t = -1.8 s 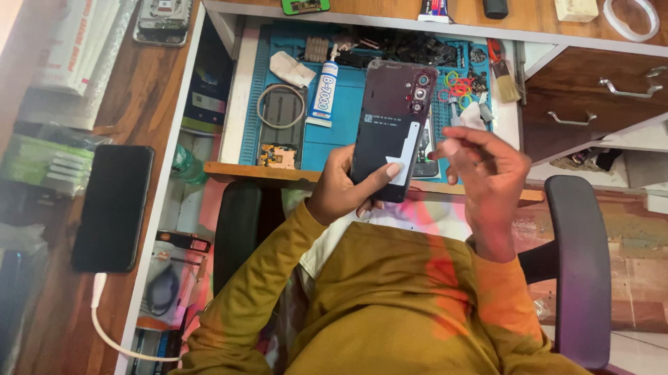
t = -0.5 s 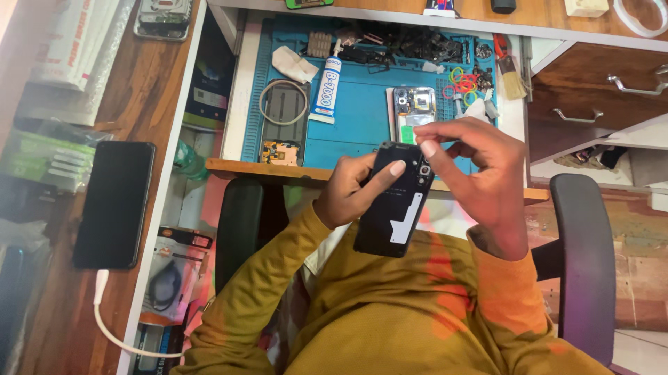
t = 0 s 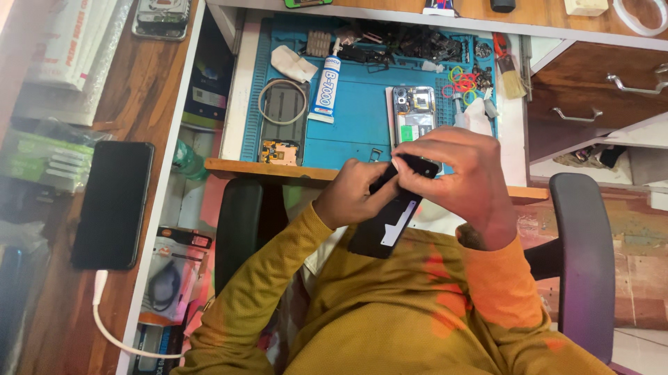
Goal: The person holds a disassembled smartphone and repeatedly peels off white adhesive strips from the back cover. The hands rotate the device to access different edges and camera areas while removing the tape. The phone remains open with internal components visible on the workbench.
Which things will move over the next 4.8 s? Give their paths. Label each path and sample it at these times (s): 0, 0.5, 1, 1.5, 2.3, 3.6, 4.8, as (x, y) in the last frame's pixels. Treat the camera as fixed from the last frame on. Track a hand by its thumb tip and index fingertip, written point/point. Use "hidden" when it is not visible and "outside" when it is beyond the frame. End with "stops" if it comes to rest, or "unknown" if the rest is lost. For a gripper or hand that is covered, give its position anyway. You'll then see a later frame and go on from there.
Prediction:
right hand: (396, 161)/(400, 148) (396, 156)/(399, 145) (402, 155)/(402, 147) (409, 156)/(399, 154) (407, 158)/(402, 156) (409, 152)/(404, 148) (409, 157)/(403, 158)

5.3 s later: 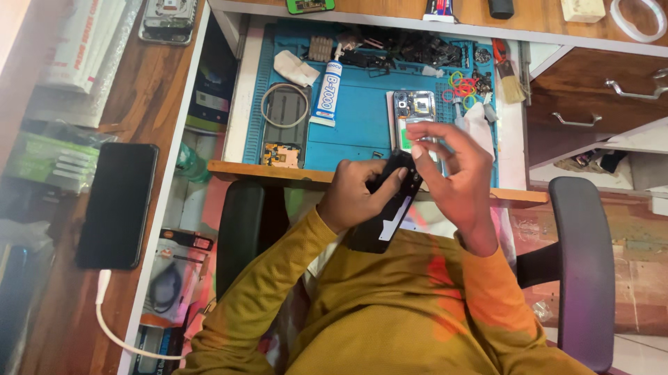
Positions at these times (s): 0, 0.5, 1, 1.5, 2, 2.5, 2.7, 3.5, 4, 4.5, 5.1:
left hand: (402, 173)/(398, 180) (399, 178)/(397, 162) (395, 176)/(396, 161) (401, 170)/(399, 172) (393, 169)/(389, 152) (391, 176)/(394, 147) (395, 175)/(396, 150) (396, 167)/(393, 164) (398, 166)/(393, 165) (399, 167)/(396, 167) (392, 158)/(395, 163)
right hand: (414, 147)/(412, 127) (398, 158)/(403, 146) (401, 150)/(405, 145) (410, 148)/(407, 147) (396, 153)/(403, 143) (398, 153)/(404, 145) (405, 150)/(411, 145) (401, 149)/(404, 139) (404, 138)/(408, 141) (411, 140)/(410, 144) (424, 131)/(414, 136)

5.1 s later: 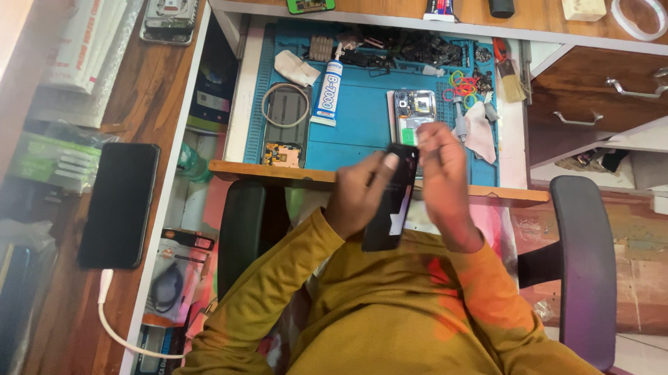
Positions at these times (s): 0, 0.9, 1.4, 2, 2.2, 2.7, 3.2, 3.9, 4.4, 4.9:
left hand: (393, 158)/(395, 163) (395, 168)/(409, 167) (403, 177)/(399, 179) (404, 178)/(400, 179) (398, 174)/(395, 175) (402, 179)/(394, 183) (403, 179)/(398, 179) (397, 172)/(394, 172) (394, 166)/(389, 173) (391, 162)/(390, 180)
right hand: (424, 131)/(414, 136) (524, 117)/(528, 97) (414, 158)/(412, 151) (416, 158)/(407, 155) (422, 153)/(409, 149) (413, 161)/(407, 157) (416, 162)/(408, 156) (412, 155)/(413, 144) (424, 146)/(425, 140) (433, 146)/(424, 145)

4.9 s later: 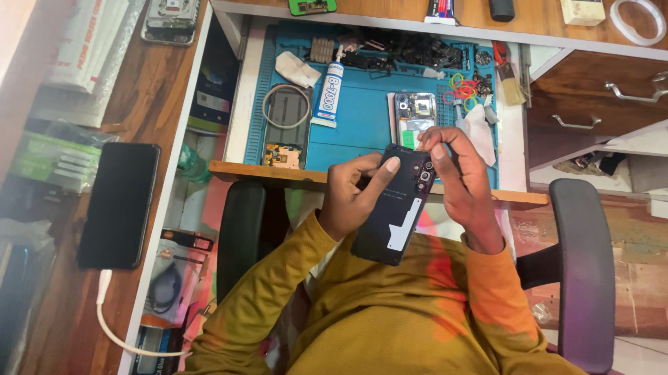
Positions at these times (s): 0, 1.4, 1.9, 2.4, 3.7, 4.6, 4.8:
left hand: (394, 163)/(393, 181) (403, 178)/(399, 182) stops
right hand: (436, 148)/(427, 147) (421, 165)/(419, 158) stops

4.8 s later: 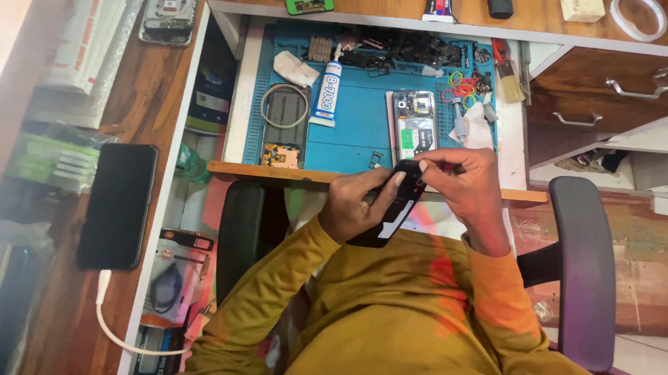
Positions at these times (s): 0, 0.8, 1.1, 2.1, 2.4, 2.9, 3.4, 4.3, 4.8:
black phone back cover: (389, 205) (386, 201) (383, 200) (386, 178) (399, 174) (402, 181) (393, 188) stops
left hand: (400, 179)/(394, 179) (390, 167)/(386, 171) (395, 172)/(392, 170) (391, 138)/(386, 140) (405, 123)/(407, 133) (414, 138)/(412, 148) (419, 154)/(414, 152) (416, 158)/(415, 153) (409, 150)/(407, 153)
right hand: (420, 165)/(415, 160) (433, 155)/(415, 149) (412, 158)/(409, 150) (444, 127)/(437, 125) (648, 105)/(634, 110) (505, 112)/(492, 112) (432, 149)/(427, 144) (430, 153)/(425, 146) (447, 148)/(431, 139)

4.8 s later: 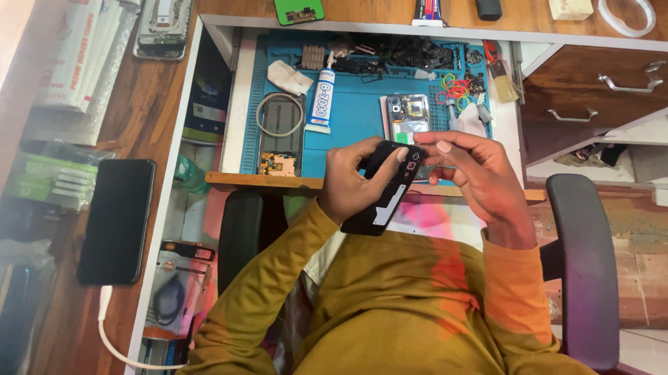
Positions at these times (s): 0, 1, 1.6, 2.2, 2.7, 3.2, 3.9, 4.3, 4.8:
left hand: (402, 152)/(400, 155) (408, 164)/(406, 160) (399, 149)/(396, 156) (407, 161)/(405, 157) (407, 160)/(404, 154) (405, 157)/(403, 154) (406, 163)/(403, 162) (408, 166)/(406, 162) (405, 157)/(402, 157)
right hand: (440, 149)/(424, 141) (431, 162)/(422, 152) (439, 148)/(423, 141) (433, 152)/(423, 152) (435, 152)/(427, 151) (435, 152)/(426, 151) (430, 163)/(426, 157) (436, 163)/(431, 156) (435, 156)/(427, 151)

